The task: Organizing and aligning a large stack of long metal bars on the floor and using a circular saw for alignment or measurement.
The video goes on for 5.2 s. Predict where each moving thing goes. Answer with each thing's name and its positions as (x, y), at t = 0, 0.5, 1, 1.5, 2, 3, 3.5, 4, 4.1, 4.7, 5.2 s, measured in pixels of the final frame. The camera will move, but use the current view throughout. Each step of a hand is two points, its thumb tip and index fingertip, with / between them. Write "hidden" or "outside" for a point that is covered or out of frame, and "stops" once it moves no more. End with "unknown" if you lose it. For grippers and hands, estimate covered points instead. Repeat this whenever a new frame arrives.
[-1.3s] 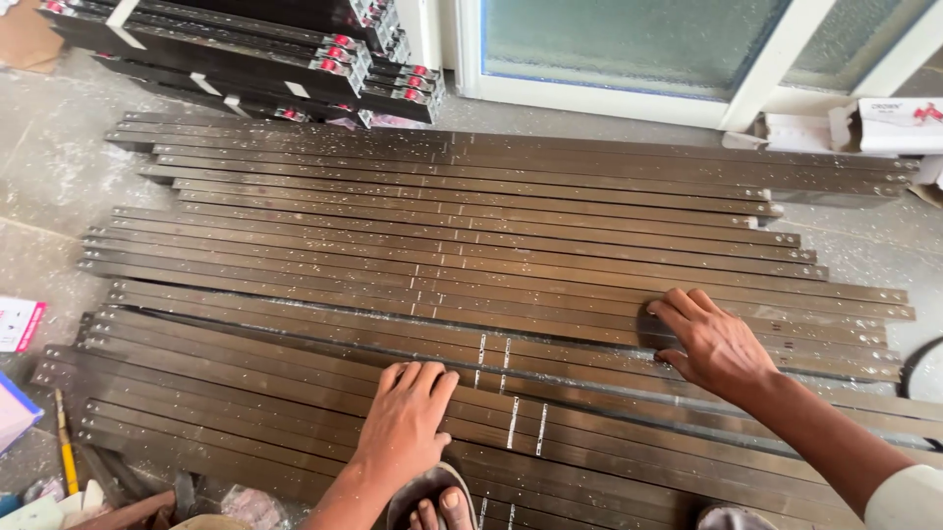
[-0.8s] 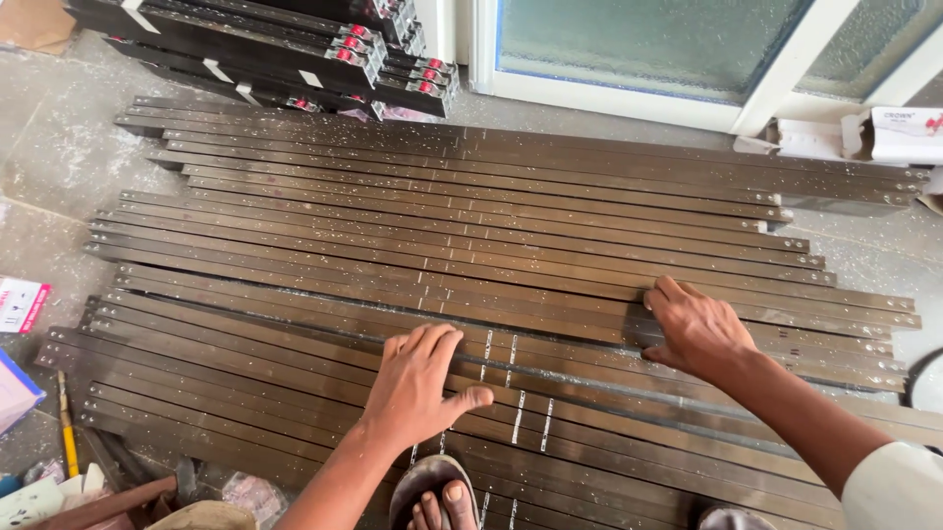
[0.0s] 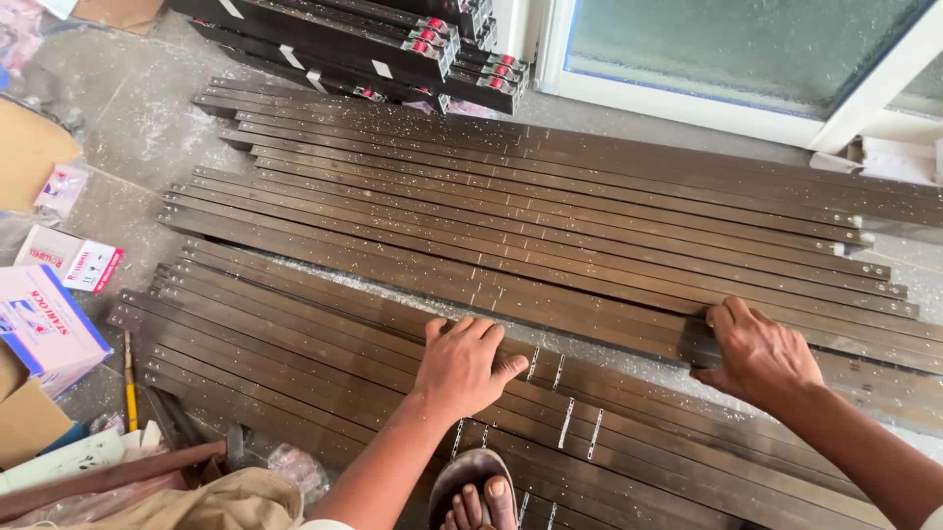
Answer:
bundle of long bronze metal bars: (538, 306) (546, 308) (541, 314) (612, 332) (605, 330) (673, 228) (778, 241) (854, 251) (877, 247) (900, 288) (798, 369)
bundle of bronze bars with two white marks: (581, 428) (581, 428) (581, 428) (581, 428) (581, 428) (603, 442) (657, 406) (646, 355) (647, 354) (646, 346) (643, 327)
left hand: (526, 361)/(498, 331) (525, 424)/(494, 325) (483, 454)/(505, 335) (486, 448)/(507, 336) (486, 443)/(504, 336) (479, 425)/(487, 357) (530, 388)/(541, 322) (530, 363)/(531, 303) (528, 363)/(529, 301) (520, 336)/(527, 287) (561, 349)/(540, 278)
right hand: (696, 377)/(721, 319) (714, 380)/(734, 337) (627, 373)/(644, 319) (640, 377)/(671, 332) (593, 357)/(632, 312) (743, 330)/(772, 260) unknown

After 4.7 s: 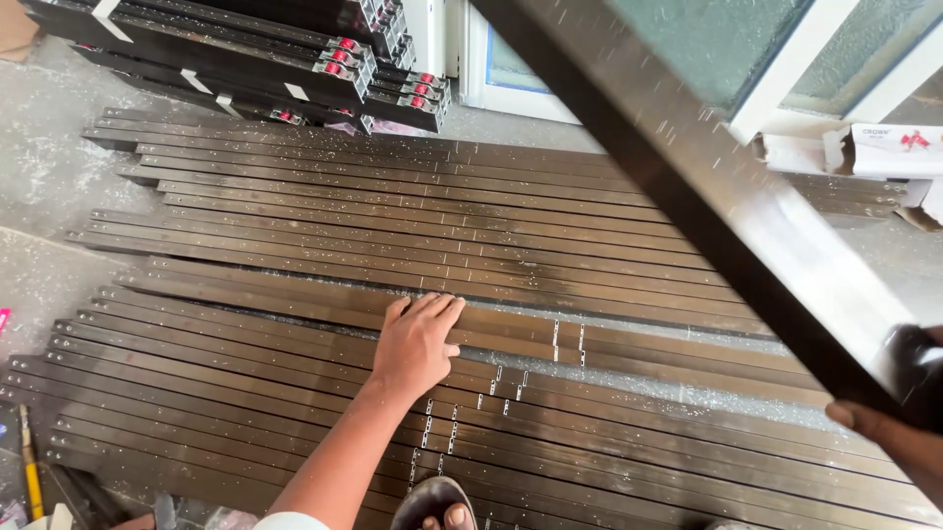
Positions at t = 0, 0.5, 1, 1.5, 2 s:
bundle of long bronze metal bars: (788, 265) (707, 348) (634, 408) (651, 427) (659, 410)
left hand: (458, 347)/(459, 298) (496, 355)/(471, 288) (445, 392)/(404, 342) (486, 439)/(488, 370) (406, 379)/(383, 352)
right hand: (832, 405)/(871, 381) (777, 450)/(821, 392) (683, 477)/(700, 403) (666, 453)/(668, 391) (728, 464)/(737, 378)

